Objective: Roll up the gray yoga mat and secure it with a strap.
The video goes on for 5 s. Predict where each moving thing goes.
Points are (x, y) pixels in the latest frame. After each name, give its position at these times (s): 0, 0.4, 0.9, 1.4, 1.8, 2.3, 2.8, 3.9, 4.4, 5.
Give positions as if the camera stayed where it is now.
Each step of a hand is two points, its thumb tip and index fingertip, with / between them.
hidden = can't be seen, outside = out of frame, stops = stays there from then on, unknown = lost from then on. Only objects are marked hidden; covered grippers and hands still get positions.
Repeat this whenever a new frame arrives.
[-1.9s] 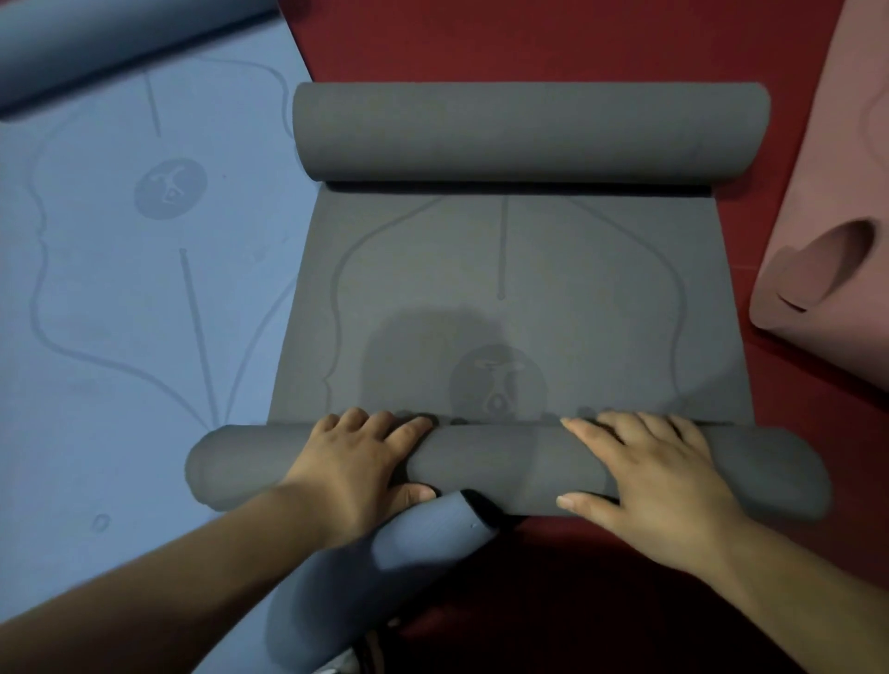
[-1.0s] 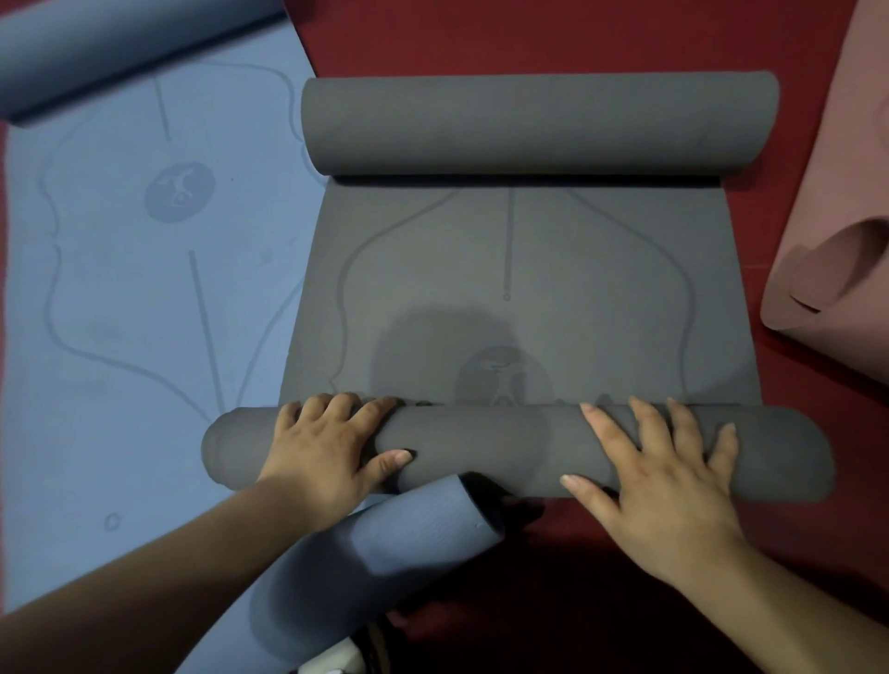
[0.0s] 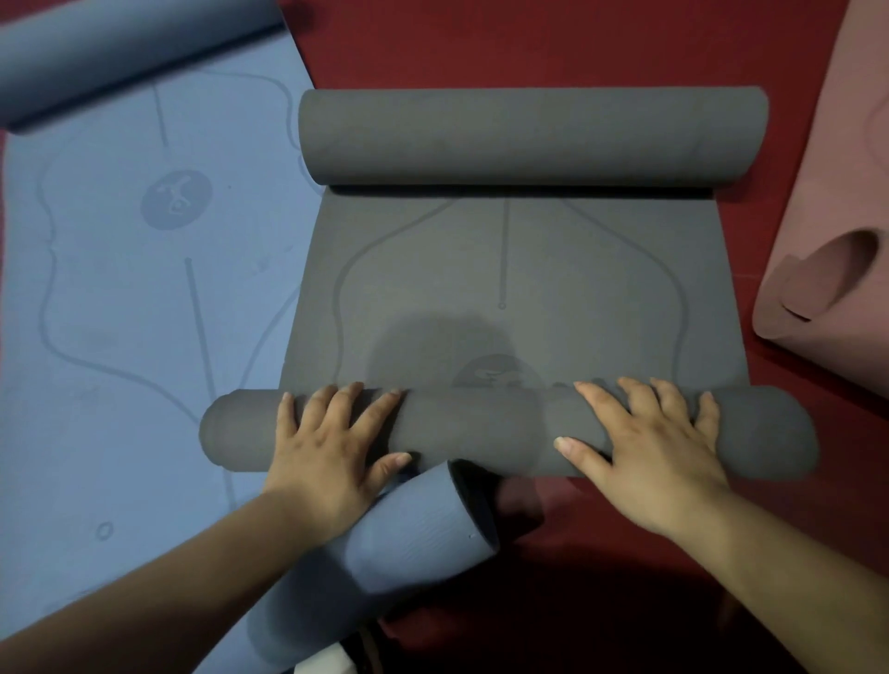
gray yoga mat: (514, 306) (512, 303) (512, 296) (510, 285) (514, 276) (514, 270) (513, 261) (516, 243) (518, 237) (519, 236)
left hand: (405, 446)/(389, 397) (401, 435)/(392, 373) (409, 430)/(395, 366) (411, 427)/(399, 367) (409, 396)/(407, 331) (415, 388)/(413, 324) (421, 383)/(414, 315) (416, 354)/(406, 294) (421, 347)/(416, 282) (434, 353)/(440, 270)
right hand: (564, 435)/(586, 380) (559, 454)/(584, 398) (561, 426)/(585, 358) (564, 408)/(587, 344) (564, 396)/(590, 334) (564, 393)/(590, 331) (567, 368)/(591, 310) (564, 347)/(582, 291) (563, 342)/(578, 273) (555, 342)/(571, 265)

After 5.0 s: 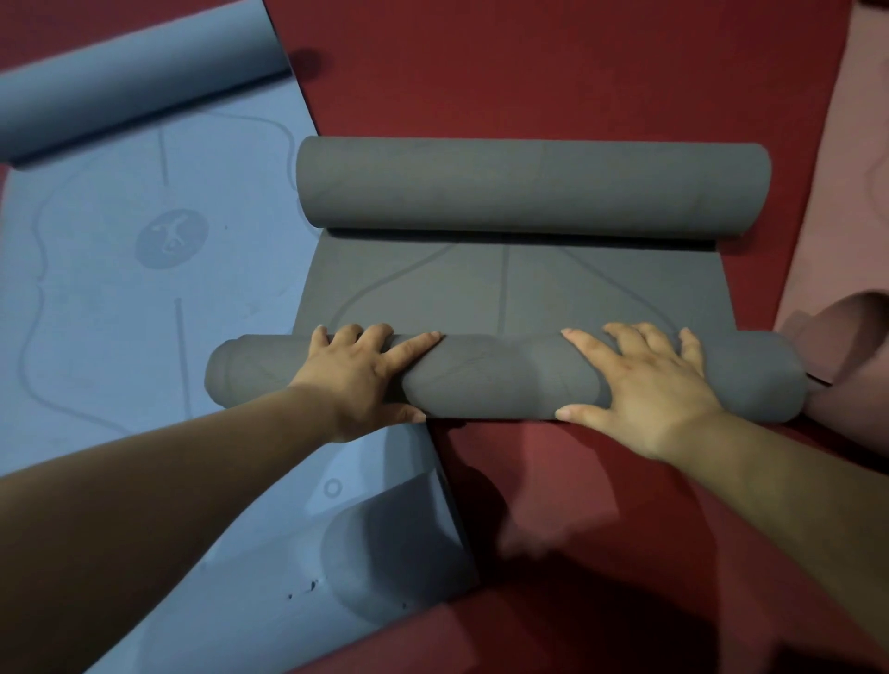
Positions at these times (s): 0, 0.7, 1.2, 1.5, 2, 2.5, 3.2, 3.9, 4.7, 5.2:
gray yoga mat: (517, 292) (509, 408) (512, 411) (513, 411) (511, 404) (512, 397) (516, 388) (517, 378) stops
left hand: (426, 413)/(435, 324) (398, 535)/(420, 432) (405, 525)/(423, 439) (404, 523)/(410, 441) (404, 497)/(410, 420) (404, 492)/(408, 414) (397, 474)/(396, 399) (396, 464)/(396, 385) (406, 448)/(398, 370) (409, 434)/(404, 355)
right hand: (554, 405)/(572, 321) (561, 537)/(569, 433) (568, 521)/(577, 457) (570, 515)/(574, 436) (564, 515)/(574, 424) (555, 524)/(569, 433) (556, 486)/(567, 402) (548, 481)/(566, 390) (549, 459)/(570, 378) (548, 444)/(567, 356)

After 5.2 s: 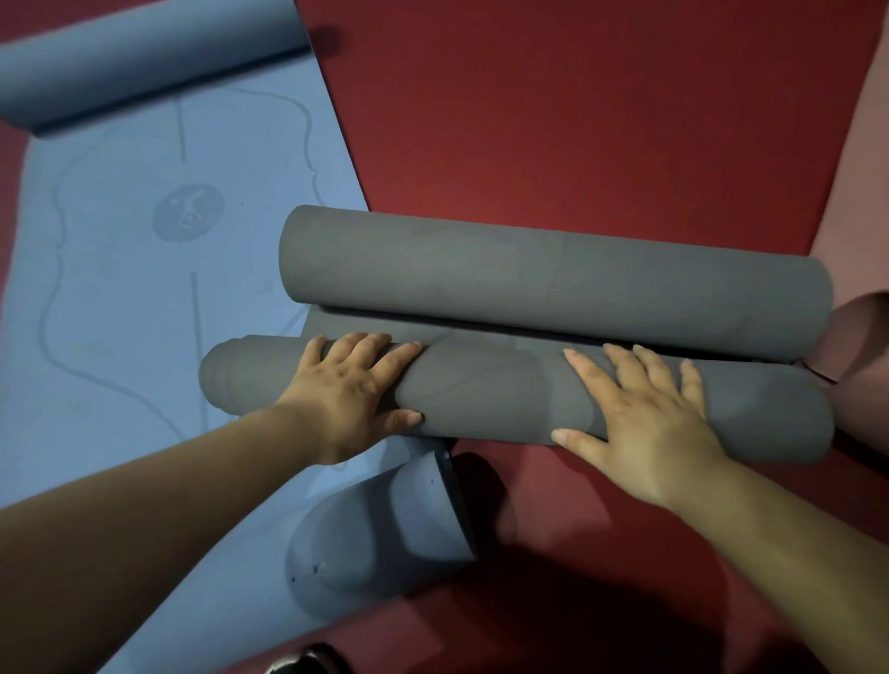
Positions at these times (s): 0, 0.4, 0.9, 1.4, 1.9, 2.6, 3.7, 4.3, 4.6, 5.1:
gray yoga mat: (525, 354) (524, 353) (522, 345) (517, 406) (515, 421) (511, 407) (510, 380) (511, 368) (511, 362) (509, 349)
left hand: (418, 410)/(416, 334) (430, 414)/(428, 335) (430, 416)/(435, 316) (426, 490)/(429, 384) (436, 480)/(426, 396) (438, 434)/(421, 351) (443, 382)/(420, 309) (450, 375)/(429, 307) (449, 369)/(428, 302) (450, 346)/(428, 285)
right hand: (554, 426)/(576, 342) (549, 415)/(573, 332) (546, 428)/(568, 324) (565, 501)/(563, 391) (548, 440)/(556, 377) (548, 389)/(570, 333) (553, 361)/(571, 310) (555, 352)/(575, 301) (550, 334)/(573, 286) (548, 318)/(571, 271)

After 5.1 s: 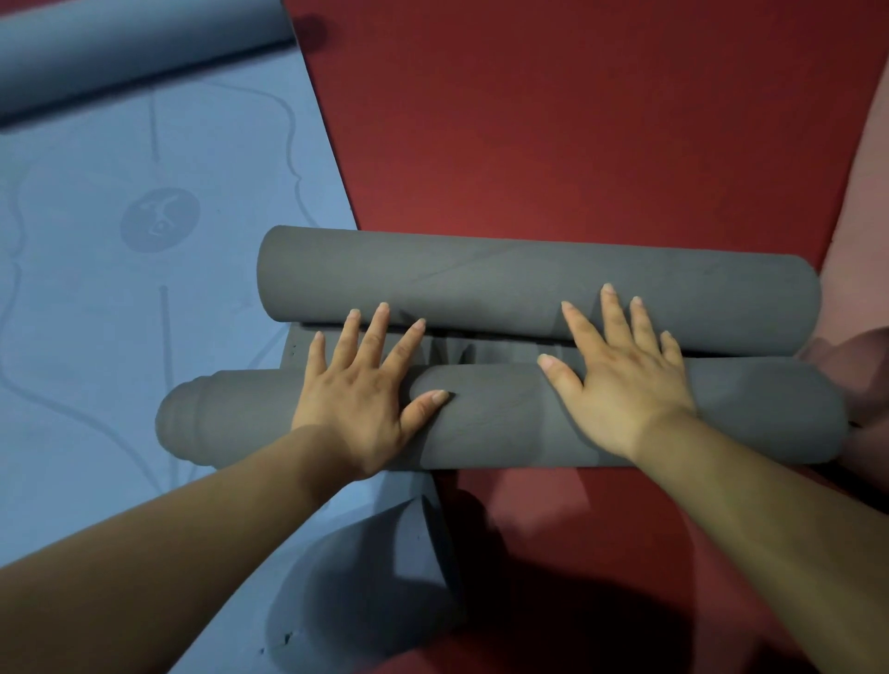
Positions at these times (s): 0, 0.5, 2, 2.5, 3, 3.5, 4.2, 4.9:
gray yoga mat: (506, 386) (503, 363) (500, 342) (510, 475) (506, 464) (506, 455) (506, 429) (508, 409)
left hand: (442, 387)/(419, 314) (442, 346)/(417, 282) (437, 419)/(431, 309) (425, 566)/(437, 432) (451, 498)/(441, 398) (456, 474)/(437, 376) (460, 445)/(434, 358) (460, 391)/(431, 311)
right hand: (548, 353)/(572, 299) (544, 318)/(572, 266) (537, 418)/(539, 315) (560, 590)/(547, 453) (527, 475)/(537, 396) (535, 444)/(555, 395) (551, 399)/(576, 347) (557, 386)/(585, 324)

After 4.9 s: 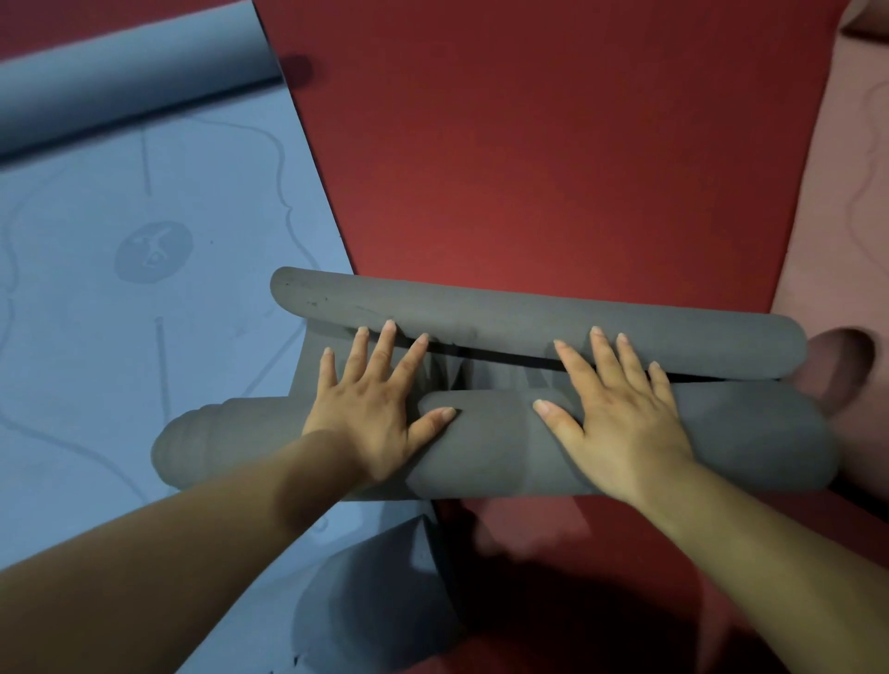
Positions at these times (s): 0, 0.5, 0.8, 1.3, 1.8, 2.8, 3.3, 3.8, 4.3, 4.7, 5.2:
gray yoga mat: (497, 420) (497, 405) (498, 403) (497, 389) (497, 378) (492, 348) (475, 329) (467, 316) (464, 301) stops
left hand: (452, 405)/(422, 330) (453, 386)/(426, 315) (454, 400)/(429, 326) (456, 361)/(428, 295) (451, 377)/(424, 310) (451, 315)/(424, 258) (446, 282)/(430, 236) (451, 287)/(430, 228) (437, 241)/(423, 210) (448, 237)/(416, 241) (447, 253)/(419, 226)
right hand: (541, 396)/(565, 337) (542, 376)/(565, 324) (541, 370)/(565, 317) (555, 375)/(572, 331) (549, 352)/(573, 305) (537, 321)/(558, 288) (508, 306)/(532, 271) (501, 268)/(533, 231) (492, 271)/(519, 244) (492, 254)/(516, 228) (497, 268)/(523, 240)

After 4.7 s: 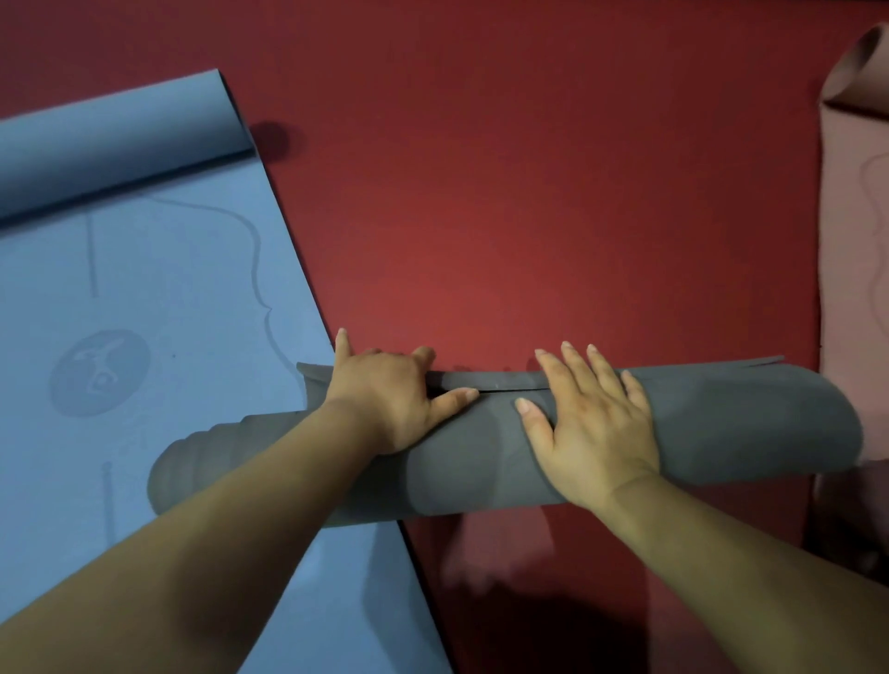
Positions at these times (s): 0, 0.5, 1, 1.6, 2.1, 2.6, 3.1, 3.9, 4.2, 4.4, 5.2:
gray yoga mat: (497, 445) (500, 457) (534, 493) (530, 508) (550, 527) hidden hidden hidden hidden hidden hidden
left hand: (475, 384)/(426, 364) (479, 413)/(433, 356) (502, 488)/(502, 412) (675, 477)/(678, 427) (711, 567)/(752, 467) unknown
right hand: (526, 398)/(545, 352) (534, 414)/(555, 369) (631, 478)/(639, 418) (767, 436)/(795, 398) (805, 462)/(828, 426) unknown

